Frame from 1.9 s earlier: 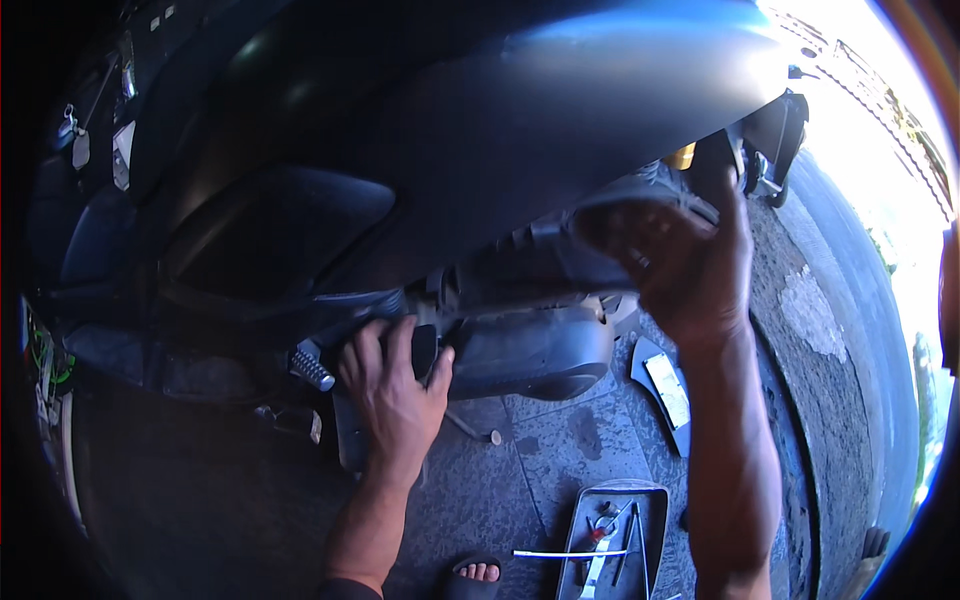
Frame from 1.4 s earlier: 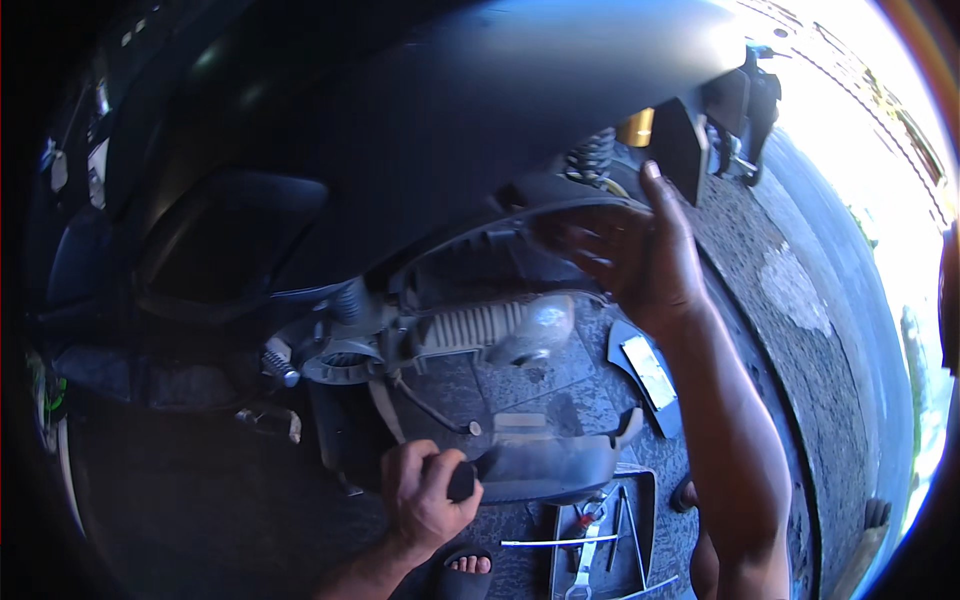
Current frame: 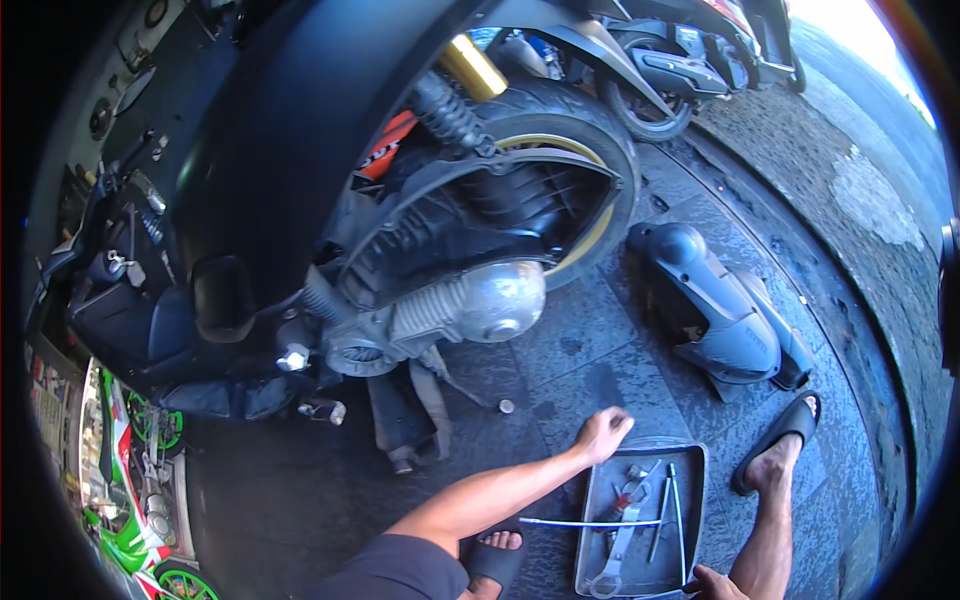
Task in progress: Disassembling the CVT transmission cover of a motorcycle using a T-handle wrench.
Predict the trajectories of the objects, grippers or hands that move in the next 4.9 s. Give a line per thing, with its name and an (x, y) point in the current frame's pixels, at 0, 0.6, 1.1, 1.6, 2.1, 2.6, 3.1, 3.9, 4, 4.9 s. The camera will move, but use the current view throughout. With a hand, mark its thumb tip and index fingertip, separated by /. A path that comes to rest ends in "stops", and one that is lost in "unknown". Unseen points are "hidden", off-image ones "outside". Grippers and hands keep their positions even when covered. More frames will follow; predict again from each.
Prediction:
ribbed gray air duct hose: (322, 295) (322, 295) (326, 313) (319, 311) (251, 330) (333, 318) (307, 273) (312, 255) (314, 252) (330, 235)
left hand: (632, 418)/(626, 419) (333, 334)/(358, 333) (329, 338)/(355, 355) (327, 338)/(355, 339) (304, 354)/(323, 374) (324, 358)/(345, 344) (371, 300)/(356, 288) (362, 255)/(362, 261) (359, 249)/(358, 256) (347, 243)/(358, 247)
right hand: outside/(704, 569) (594, 592)/(595, 582) (584, 592)/(596, 577) (531, 537)/(547, 523) (342, 332)/(381, 303) (352, 349)/(387, 330) (362, 262)/(385, 213) (372, 248)/(391, 188) (377, 246)/(394, 188) (396, 190)/(430, 161)

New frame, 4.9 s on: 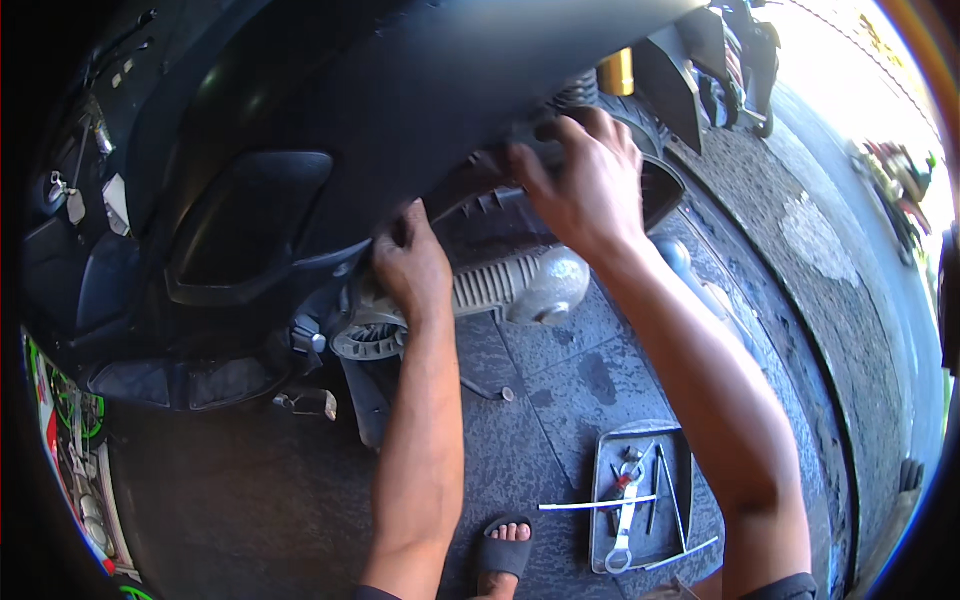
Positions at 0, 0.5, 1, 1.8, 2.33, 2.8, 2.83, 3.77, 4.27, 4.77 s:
ribbed gray air duct hose: (473, 175) (447, 187) stops
T-handle socket wrench: (674, 502) (674, 502) (676, 500) (553, 535) (384, 446) (366, 402) (366, 402) (361, 409) (363, 436) (380, 420)
left hand: (410, 196)/(405, 204) (448, 474)/(447, 489) (436, 540)/(431, 536) (495, 520)/(490, 515) (368, 517)/(397, 515) (382, 526)/(370, 515) (381, 526)/(368, 515) (330, 487)/(320, 487) (387, 464)/(400, 473) (402, 433)/(411, 458)
right hand: (525, 151)/(558, 134) (642, 523)/(647, 526) (658, 492)/(665, 477) (543, 539)/(534, 520) (384, 446)/(365, 437) (386, 438)/(355, 423) (387, 438)/(354, 423) (498, 445)/(455, 463) (422, 495)/(410, 502) (417, 532)/(426, 521)

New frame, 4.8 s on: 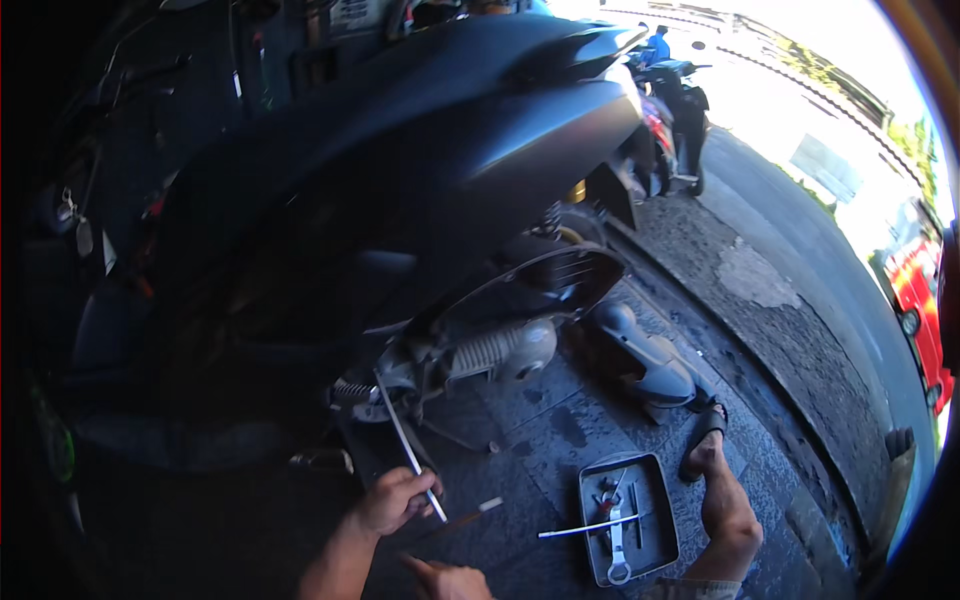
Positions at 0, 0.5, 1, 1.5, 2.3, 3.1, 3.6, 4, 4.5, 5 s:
T-handle socket wrench: (413, 457) (396, 470) (394, 465) (394, 464) (396, 469) (483, 554) (483, 575) (431, 500) (493, 522) (370, 483)
left hand: (422, 474)/(431, 495) (399, 439)/(397, 448) (359, 410)/(371, 396) (374, 389)/(362, 359) (369, 394)/(359, 364) (371, 382)/(354, 375) (355, 369)/(351, 364) (356, 364)/(349, 359) (382, 456)/(377, 449) (349, 494)/(358, 490)
right hand: (433, 571)/(437, 563) (455, 451)/(449, 457) (404, 491)/(401, 502) (403, 491)/(395, 501) (411, 508)/(409, 513) (503, 582)/(503, 588) (507, 597)/outside (451, 526)/(442, 507) (519, 545)/(507, 531) (393, 510)/(372, 500)

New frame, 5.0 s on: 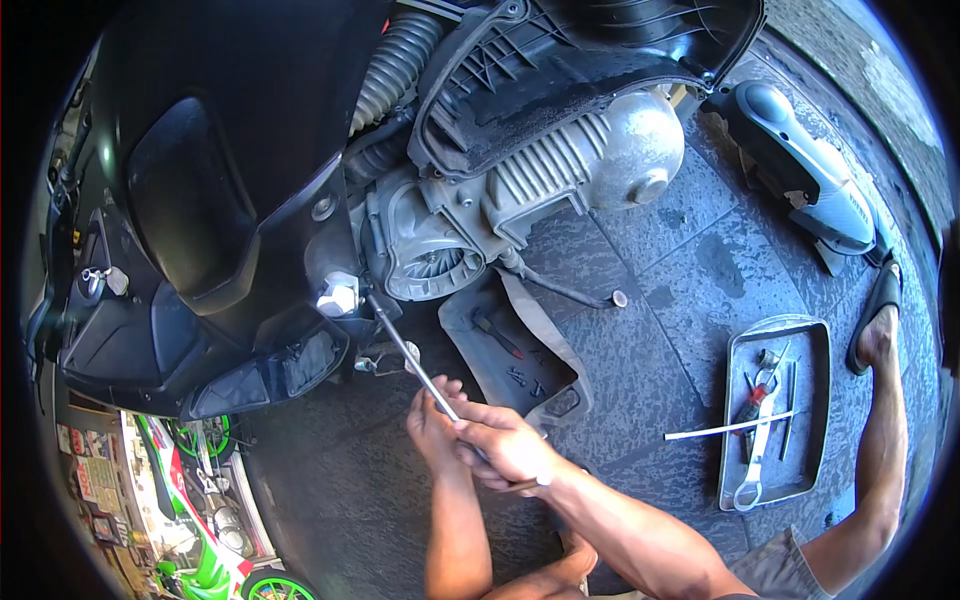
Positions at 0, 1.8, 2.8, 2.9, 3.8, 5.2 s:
metal side kickstand: (387, 360) (387, 360) (387, 360) (387, 360) (399, 354) (370, 407)
left hand: (426, 391)/(441, 383) (473, 460)/(461, 458) (444, 446)/(521, 468) (475, 496)/(528, 490) (440, 350)/(450, 347) (493, 457)/(469, 461)
right hand: (458, 425)/(438, 408) (524, 361)/(469, 414) (429, 426)/(438, 425) (428, 423)/(433, 422) (435, 414)/(441, 411) (438, 413)/(450, 419)

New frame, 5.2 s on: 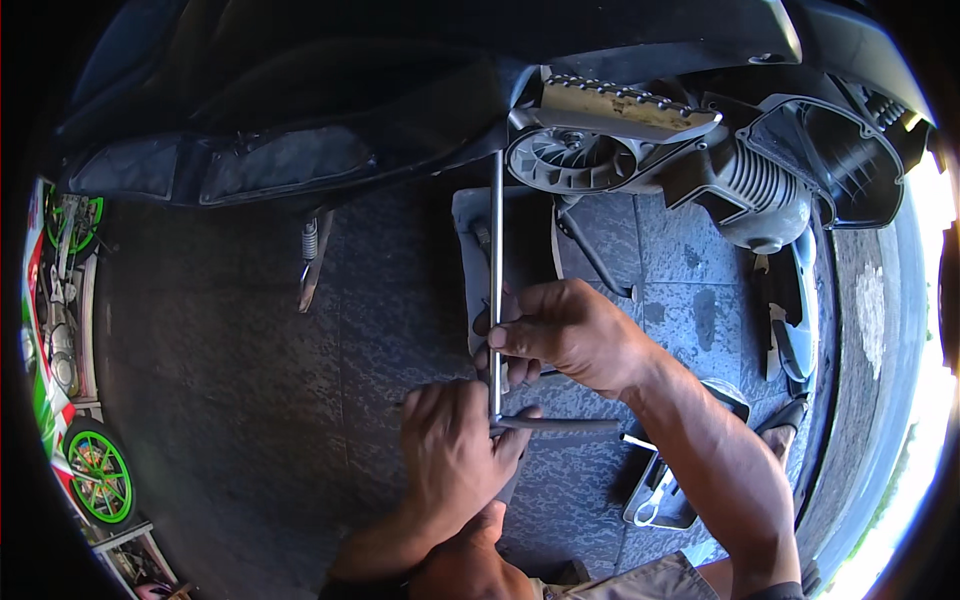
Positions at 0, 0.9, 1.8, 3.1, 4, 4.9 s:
T-handle socket wrench: (497, 300) (489, 256) (485, 290) (492, 304) (521, 296) (515, 311)
left hand: (528, 411)/(494, 407) (503, 313)/(497, 348) (495, 343)/(485, 370) (512, 269)/(505, 304) (537, 358)/(533, 390) (531, 359)/(529, 389)
right hand: (496, 332)/(497, 345) outside (632, 466)/(639, 460) (559, 451)/(525, 450) (454, 434)/(465, 400) (474, 466)/(482, 419)

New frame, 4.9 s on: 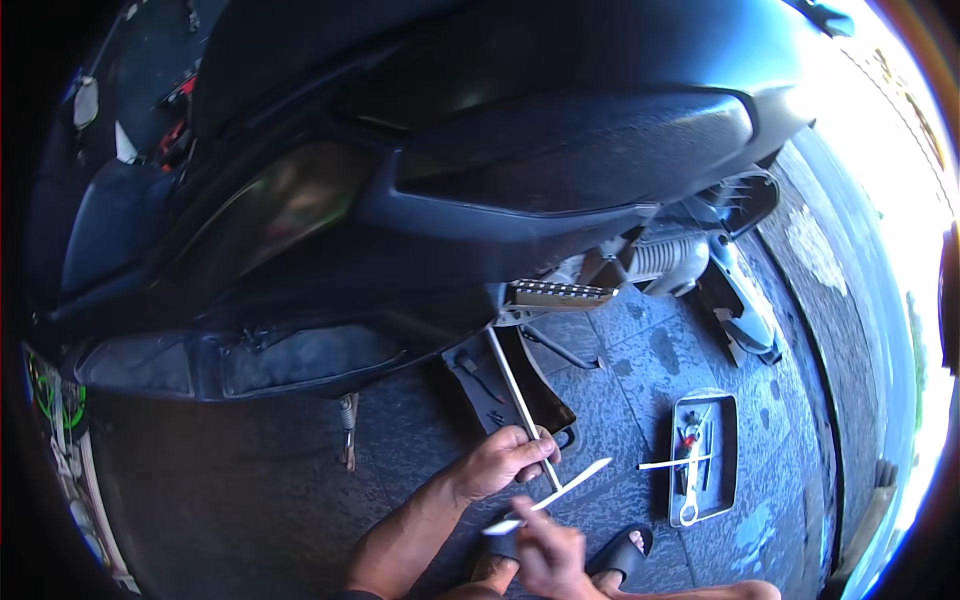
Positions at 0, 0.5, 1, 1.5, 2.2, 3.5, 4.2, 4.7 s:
T-handle socket wrench: (525, 417) (510, 427) (516, 423) (510, 422) (521, 421) (599, 457) (594, 429) (545, 415)
left hand: (549, 442)/(555, 461) (528, 440)/(535, 461) (530, 418)/(534, 435) (517, 376)/(511, 387) (518, 318)/(486, 299) (483, 306)/(482, 302) (475, 347)/(488, 335) (463, 313)/(461, 305)
right hand: (539, 527)/(532, 493) (551, 501)/(555, 464) (553, 511)/(543, 499) (551, 412)/(548, 412) (518, 452)/(518, 453) (635, 494)/(634, 494) (619, 469)/(612, 478) (559, 440)/(544, 446)

